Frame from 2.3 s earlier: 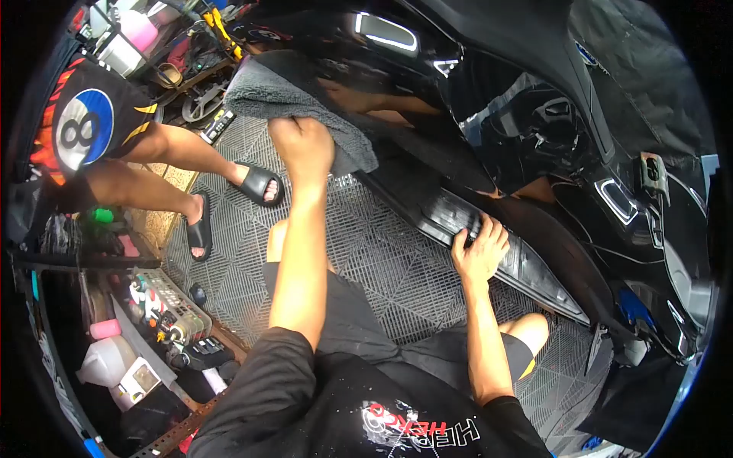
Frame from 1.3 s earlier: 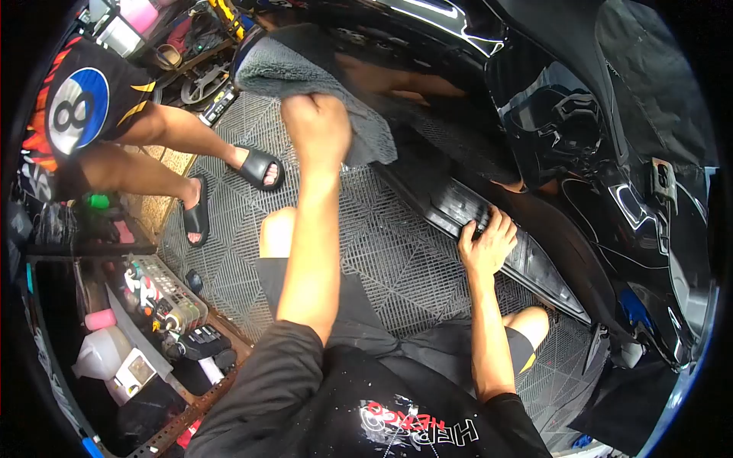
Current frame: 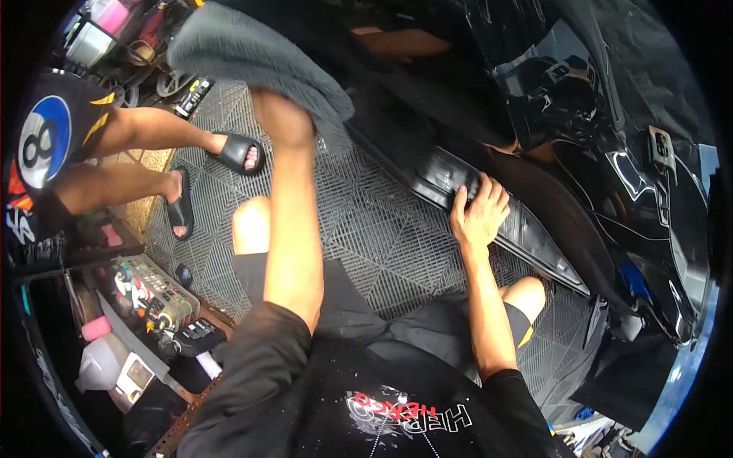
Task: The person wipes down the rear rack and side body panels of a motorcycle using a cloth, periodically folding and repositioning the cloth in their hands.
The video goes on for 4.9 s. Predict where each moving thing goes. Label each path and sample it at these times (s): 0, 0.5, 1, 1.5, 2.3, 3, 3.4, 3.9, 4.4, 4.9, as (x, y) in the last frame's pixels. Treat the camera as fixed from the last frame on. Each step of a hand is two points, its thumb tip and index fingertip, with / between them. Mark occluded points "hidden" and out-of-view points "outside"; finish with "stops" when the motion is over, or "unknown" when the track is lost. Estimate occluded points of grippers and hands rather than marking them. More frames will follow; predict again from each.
gray microfiber cloth: (266, 63) (366, 154) (387, 173) (299, 74) (283, 79) (264, 59) (295, 82) (287, 81) (337, 253) (410, 235)
left hand: (295, 78)/(302, 74) (368, 152)/(383, 145) (385, 153)/(404, 147) (294, 65)/(275, 53) (301, 88)/(277, 82) (272, 59)/(276, 64) (304, 86)/(280, 71) (297, 90)/(271, 73) (310, 256)/(314, 229) (360, 201)/(372, 199)
right hand: (462, 189)/(483, 172) (460, 187)/(480, 173) (460, 190)/(485, 172) (462, 192)/(490, 172) (467, 201)/(494, 178) (469, 206)/(498, 182) (468, 208)/(497, 185) (467, 204)/(495, 181) (465, 220)/(491, 190) (416, 259)/(416, 236)

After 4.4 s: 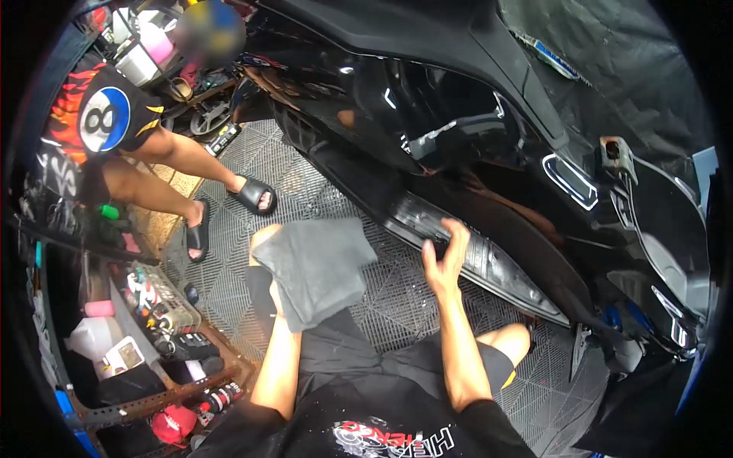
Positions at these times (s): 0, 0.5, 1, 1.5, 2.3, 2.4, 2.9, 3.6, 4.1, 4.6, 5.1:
gray microfiber cloth: (317, 269) (375, 257) (326, 174) (292, 143) (291, 138) (271, 120) (251, 286) (386, 301) (385, 298) (334, 182) (284, 150)
left hand: (295, 267)/(302, 250) (334, 225)/(348, 229) (324, 251)/(327, 250) (334, 258)/(343, 250) (332, 260)/(341, 256) (331, 261)/(343, 255) (331, 258)/(338, 252) (319, 174)/(301, 138) (324, 193)/(317, 171) (274, 183)/(271, 180) (246, 178)/(248, 174)
right hand: (421, 245)/(445, 220) (377, 274)/(382, 259) (298, 196)/(307, 163) (287, 191)/(279, 136) (279, 178)/(283, 154) (256, 161)/(264, 152) (288, 271)/(268, 269) (420, 321)/(412, 292) (419, 314)/(411, 290) (305, 211)/(319, 180) (276, 183)/(267, 146)

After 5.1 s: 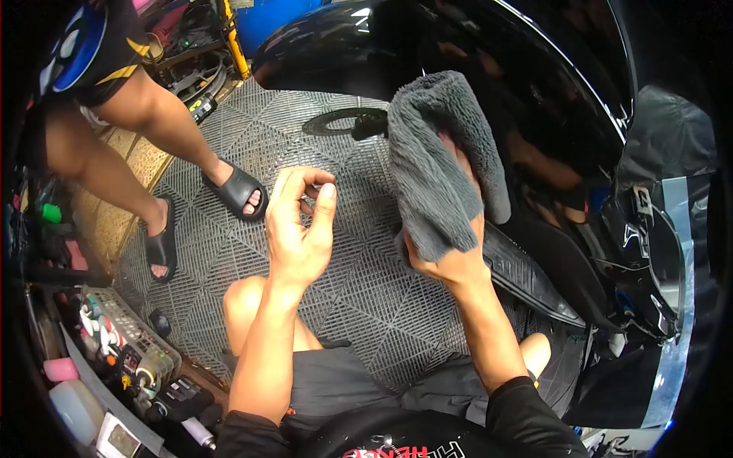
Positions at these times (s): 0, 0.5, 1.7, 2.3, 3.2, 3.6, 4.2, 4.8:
gray microfiber cloth: (441, 160) (480, 228) (417, 212) (424, 251) (423, 304) (452, 357) (456, 363) (486, 352)
left hand: (331, 188)/(330, 181) (350, 214)/(343, 214) (459, 232)/(449, 211) (470, 255)/(462, 245) (433, 301)/(431, 290) (445, 355)/(452, 341) (435, 373)/(431, 351) (461, 374)/(453, 357)
right hand: (402, 206)/(409, 145) (473, 272)/(465, 246) (486, 312)/(494, 292) (498, 335)/(506, 315) (500, 345)/(499, 318) (502, 394)/(533, 337) (480, 382)/(476, 359) (502, 319)/(491, 309)

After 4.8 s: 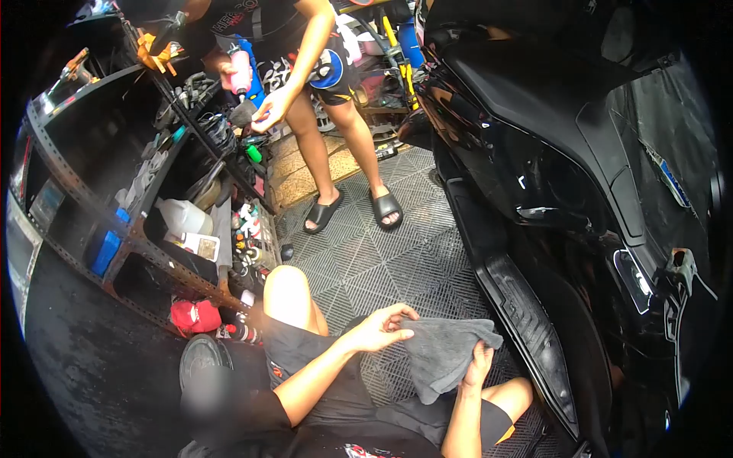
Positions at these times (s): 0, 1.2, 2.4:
gray microfiber cloth: (447, 353) (442, 340) (423, 269)
left hand: (410, 337)/(416, 321) (399, 350)/(402, 332) (410, 291)/(414, 281)
right hand: (480, 341)/(478, 329) (494, 313)/(496, 315) (402, 297)/(421, 279)

